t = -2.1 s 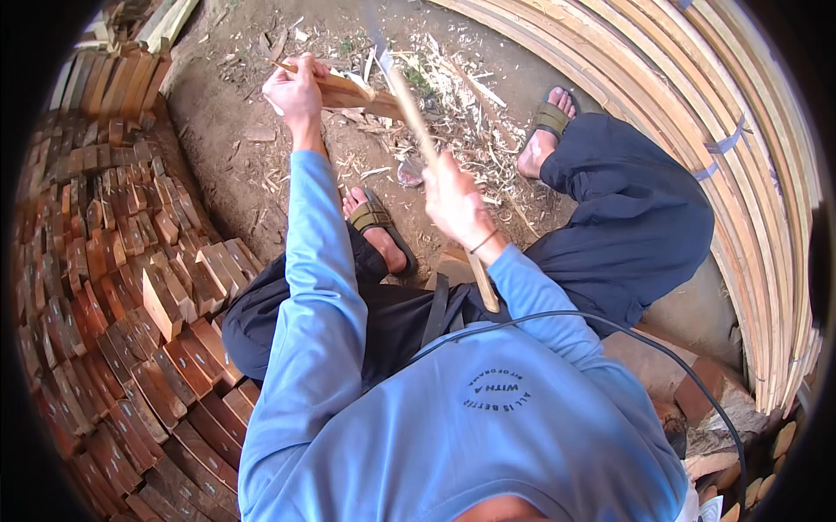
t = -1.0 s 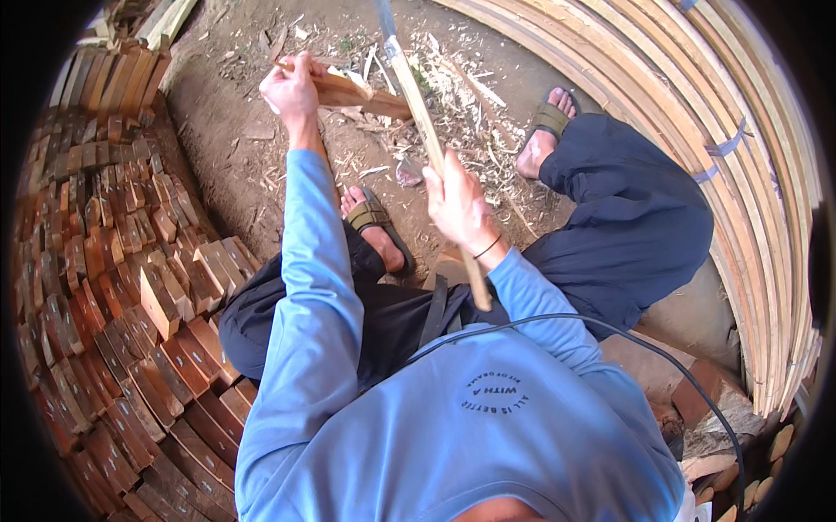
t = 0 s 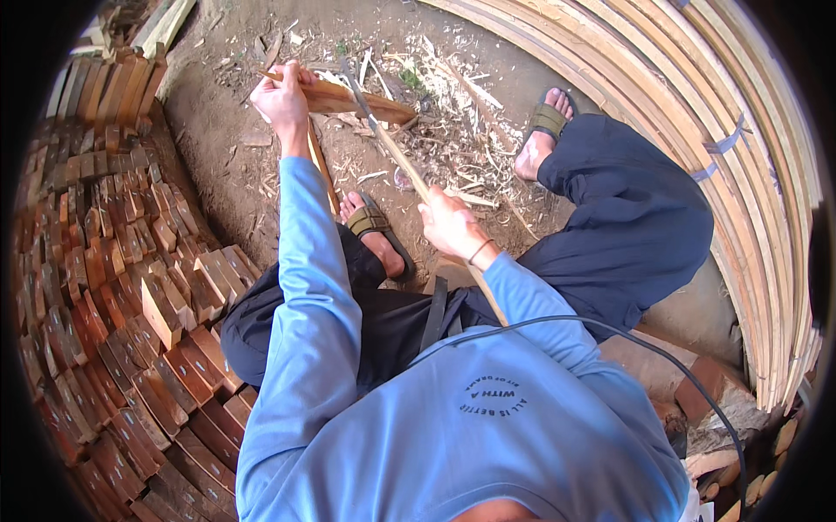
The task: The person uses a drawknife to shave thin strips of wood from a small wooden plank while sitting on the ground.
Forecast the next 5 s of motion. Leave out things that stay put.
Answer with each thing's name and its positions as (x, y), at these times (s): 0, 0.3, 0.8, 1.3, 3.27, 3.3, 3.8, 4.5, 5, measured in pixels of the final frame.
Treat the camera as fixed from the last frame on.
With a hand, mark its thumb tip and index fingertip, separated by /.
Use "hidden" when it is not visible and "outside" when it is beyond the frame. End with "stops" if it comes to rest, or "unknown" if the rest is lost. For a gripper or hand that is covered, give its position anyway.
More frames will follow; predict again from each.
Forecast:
long wooden-handled carving knife: (418, 183) (419, 181) (421, 178) (418, 140) (419, 185) (417, 183) (416, 166) (416, 180) (416, 163)
right hand: (425, 196)/(433, 188) (420, 201)/(431, 196) (421, 204)/(428, 188) (423, 179)/(433, 175) (416, 192)/(426, 190) (416, 198)/(426, 195) (418, 198)/(424, 186) (420, 194)/(427, 186) (421, 188)/(427, 175)

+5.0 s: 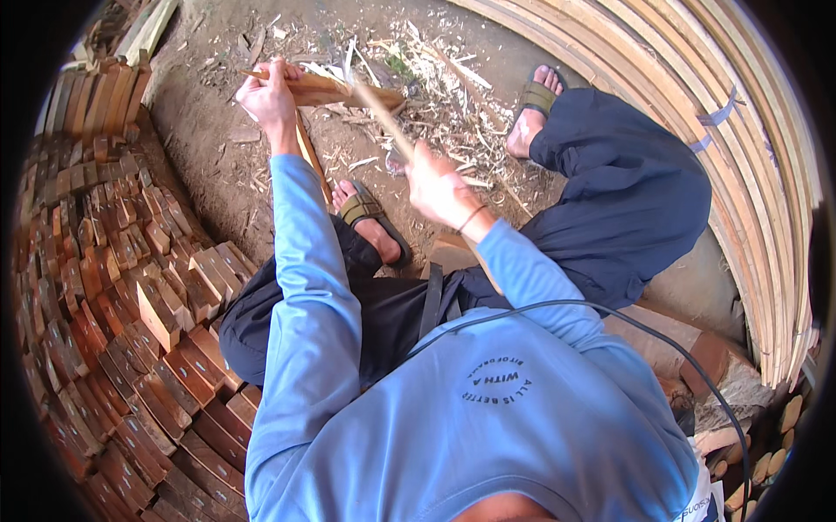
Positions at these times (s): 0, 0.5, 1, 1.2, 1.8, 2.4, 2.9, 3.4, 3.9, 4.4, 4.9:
long wooden-handled carving knife: (406, 149) (410, 140) (416, 151) (411, 167) (412, 171) (415, 170) (422, 136) (409, 142) (410, 172) (411, 141) (427, 140)
right hand: (413, 174)/(418, 161) (409, 161)/(420, 147) (417, 169)/(426, 164) (410, 182)/(417, 174) (407, 184)/(418, 178) (409, 180)/(419, 169) (414, 159)/(426, 146) (415, 167)/(424, 155) (413, 189)/(421, 180) (408, 167)/(419, 160) (415, 157)/(431, 162)

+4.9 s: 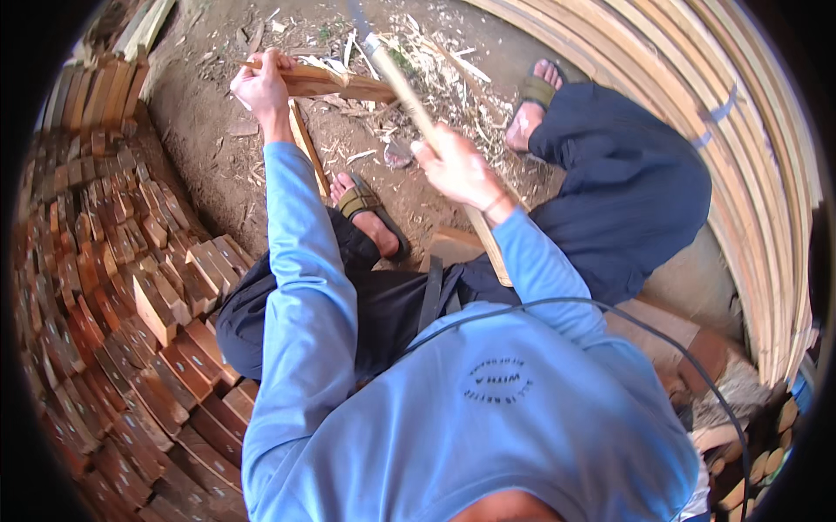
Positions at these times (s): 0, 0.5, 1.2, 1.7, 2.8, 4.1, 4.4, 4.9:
long wooden-handled carving knife: (428, 129) (472, 135) (417, 127) (406, 134) (398, 140) (427, 129) (408, 150) (401, 141)
small brown wooden plank: (334, 84) (335, 53) (329, 54) (330, 45) (336, 35) (330, 62) (332, 58) (335, 53)
thin orange pencil: (251, 64) hidden hidden hidden hidden (245, 25) (257, 15) (265, 7)
left hand: (274, 49)/(277, 59) outside/(290, 1) outside/(278, 5) outside outside (269, 17)/(273, 26) (280, 9)/(283, 19) (288, 6)/(295, 12)
right hand: (416, 146)/(432, 151) (467, 147)/(473, 151) (416, 130)/(419, 136) (401, 135)/(402, 143) (389, 139)/(392, 149) (425, 131)/(422, 141) (409, 154)/(410, 164) (393, 140)/(394, 152)

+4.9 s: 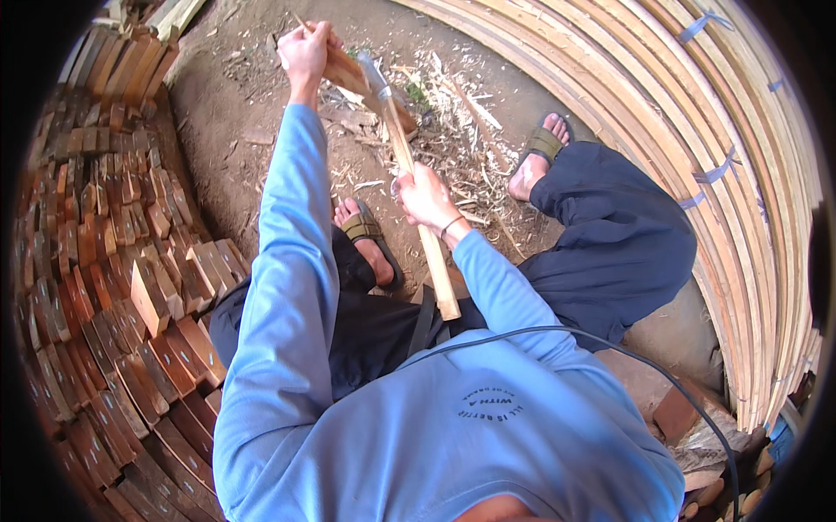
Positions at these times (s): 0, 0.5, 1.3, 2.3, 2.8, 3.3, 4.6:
long wooden-handled carving knife: (410, 177) (441, 158) (429, 177) (417, 187) (424, 186) (442, 193) (450, 147)
small brown wooden plank: (361, 82) (371, 88) (385, 80) (358, 87) (377, 85) (358, 87) (377, 90)
thin orange pencil: (303, 23) (325, 22) (359, 21) (303, 39) (327, 21) (307, 32) hidden
left hand: (325, 27)/(330, 35) (344, 24)/(334, 30) (378, 19)/(372, 37) (319, 31)/(323, 48) (355, 16)/(354, 35) (326, 30)/(331, 42) (350, 30)/(354, 38)
right hand: (403, 176)/(402, 186) (432, 171)/(431, 176) (414, 186)/(422, 185) (400, 200)/(409, 191) (410, 199)/(419, 184) (435, 201)/(439, 210) (442, 144)/(437, 157)

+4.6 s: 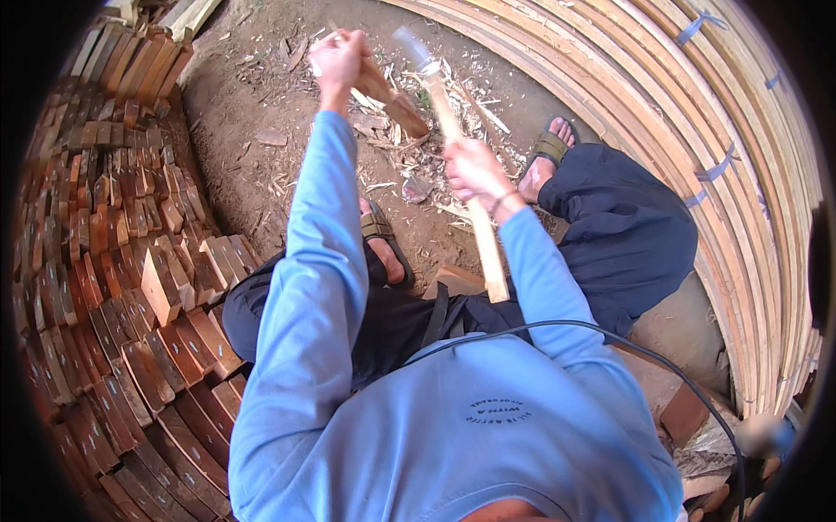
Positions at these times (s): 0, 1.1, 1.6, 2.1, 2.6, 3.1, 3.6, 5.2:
long wooden-handled carving knife: (457, 149) (526, 184) (503, 194) (458, 178) (460, 151) (445, 166) (436, 168) (437, 186)
small brown wooden plank: (385, 95) (381, 80) (380, 85) (387, 76) (389, 83) (372, 84) (363, 84) (359, 86)
thin orange pencil: hidden hidden (332, 32) (329, 32) (327, 33) (299, 50) hidden hidden
left hand: (359, 37)/(363, 45) (362, 29)/(346, 26) (357, 21)/(338, 30) (366, 8)/(354, 23) (349, 19)/(363, 25) (320, 42)/(337, 39) (321, 48)/(335, 46) (316, 49)/(329, 47)
right hand: (449, 146)/(445, 159) (518, 191)/(520, 187) (500, 203)/(497, 196) (453, 178)/(449, 169) (459, 161)/(465, 163) (439, 179)/(449, 186) (435, 178)/(446, 177) (432, 190)/(438, 186)

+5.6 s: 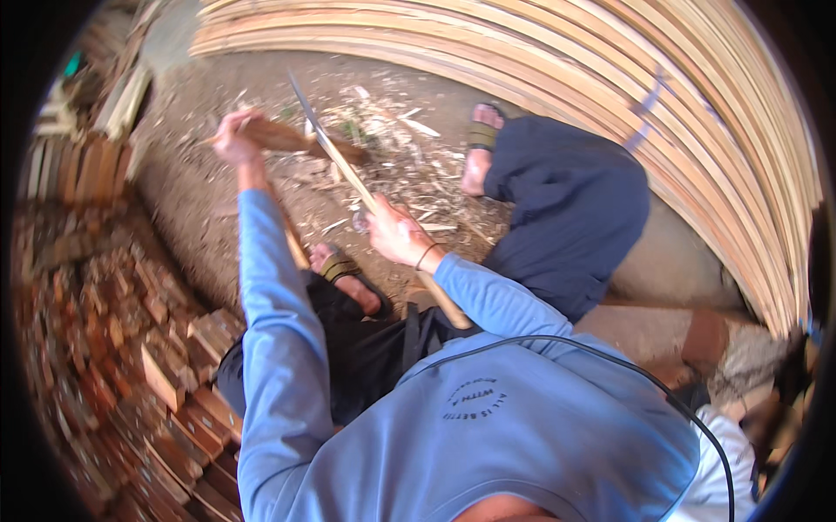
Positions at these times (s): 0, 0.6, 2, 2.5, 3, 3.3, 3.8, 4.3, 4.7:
long wooden-handled carving knife: (370, 202) (374, 210) (380, 211) (378, 206) (386, 223) (355, 214) (367, 185) (382, 186) (370, 201)
small brown wooden plank: (300, 141) (299, 139) (291, 148) (296, 138) (298, 130) (308, 146) (303, 124) (305, 140) (296, 144)
left hand: (232, 122)/(245, 116) (244, 113)/(256, 107) (239, 117)/(251, 114) (246, 113)/(258, 110) (248, 104)/(259, 100) (231, 118)/(244, 112) (248, 98)/(259, 94) (245, 105)/(257, 102) (235, 123)/(248, 119)
right hand: (372, 221)/(377, 210) (371, 217)/(381, 209) (376, 216)/(386, 207) (382, 222)/(390, 220) (365, 213)/(368, 208) (349, 234)/(355, 208) (363, 217)/(365, 196) (382, 203)/(388, 202) (374, 214)/(382, 206)

